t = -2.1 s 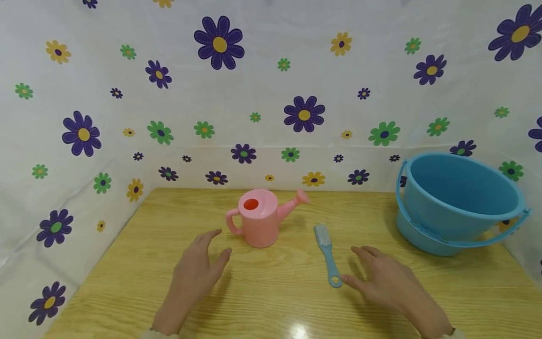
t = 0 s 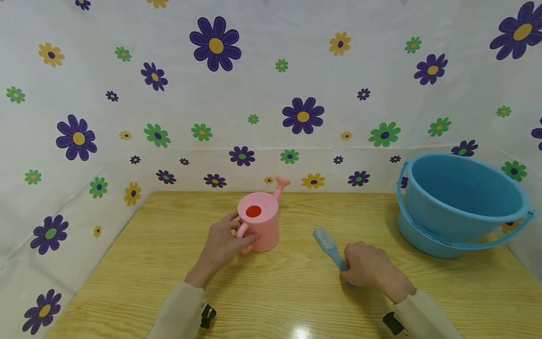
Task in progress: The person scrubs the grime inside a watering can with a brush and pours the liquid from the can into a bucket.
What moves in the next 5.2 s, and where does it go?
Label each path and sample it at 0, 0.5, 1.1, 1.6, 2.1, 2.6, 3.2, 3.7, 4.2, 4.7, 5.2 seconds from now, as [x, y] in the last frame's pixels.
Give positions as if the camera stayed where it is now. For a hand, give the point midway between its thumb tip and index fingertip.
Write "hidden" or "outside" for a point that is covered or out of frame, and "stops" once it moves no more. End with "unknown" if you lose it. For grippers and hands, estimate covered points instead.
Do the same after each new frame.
blue scrub brush: [335, 256] [335, 255] [337, 253] [338, 251] [338, 250] [343, 242] [336, 219] [315, 225] [307, 223] [307, 220] [293, 222]
left hand: [246, 232] [249, 226] [248, 219] [248, 232] [245, 233] [244, 236] [245, 240] [247, 240] stops
right hand: [334, 266] [336, 266] [338, 266] [338, 264] [336, 259] [339, 249] [339, 227] [325, 228] [315, 223] [313, 218] [295, 220]

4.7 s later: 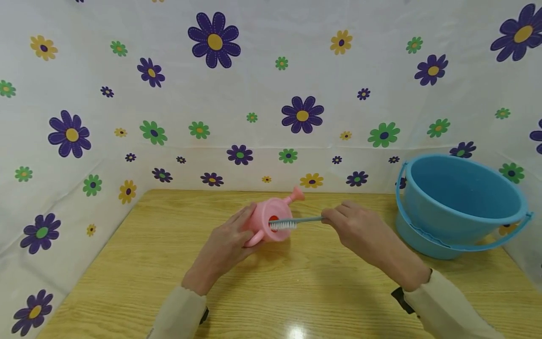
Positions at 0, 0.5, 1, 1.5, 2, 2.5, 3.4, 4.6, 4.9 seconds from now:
blue scrub brush: [306, 220] [291, 222] [284, 227] [279, 228] [282, 229] [282, 231] stops
right hand: [311, 219] [293, 221] [282, 226] [275, 227] [278, 226] [280, 229] [275, 236] stops

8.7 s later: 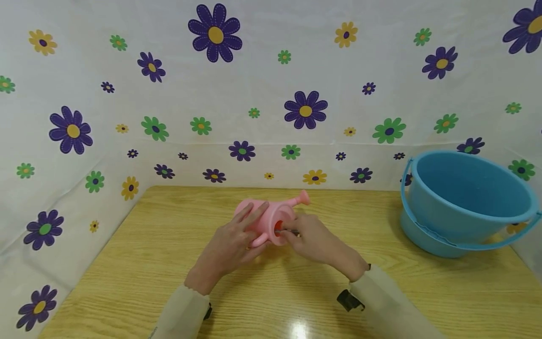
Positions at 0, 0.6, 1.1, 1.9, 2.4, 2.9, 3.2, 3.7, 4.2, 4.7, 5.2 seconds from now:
blue scrub brush: [279, 232] [286, 233] [286, 235] [290, 235] [290, 233] [282, 231] [283, 231] [291, 232] [290, 232] [284, 231] [282, 232]

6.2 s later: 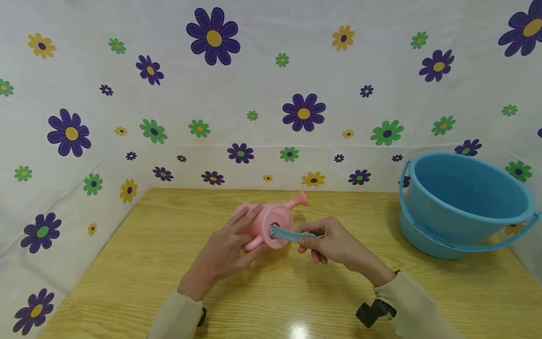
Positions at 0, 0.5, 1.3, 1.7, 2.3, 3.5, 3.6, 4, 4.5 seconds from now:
blue scrub brush: [291, 236] [285, 235] [281, 235] [283, 236] [293, 234] [280, 233] [279, 233] [280, 233] [285, 234]
right hand: [286, 234] [279, 236] [272, 238] [278, 236] [288, 234] [272, 235] [271, 234] [271, 234] [280, 232]

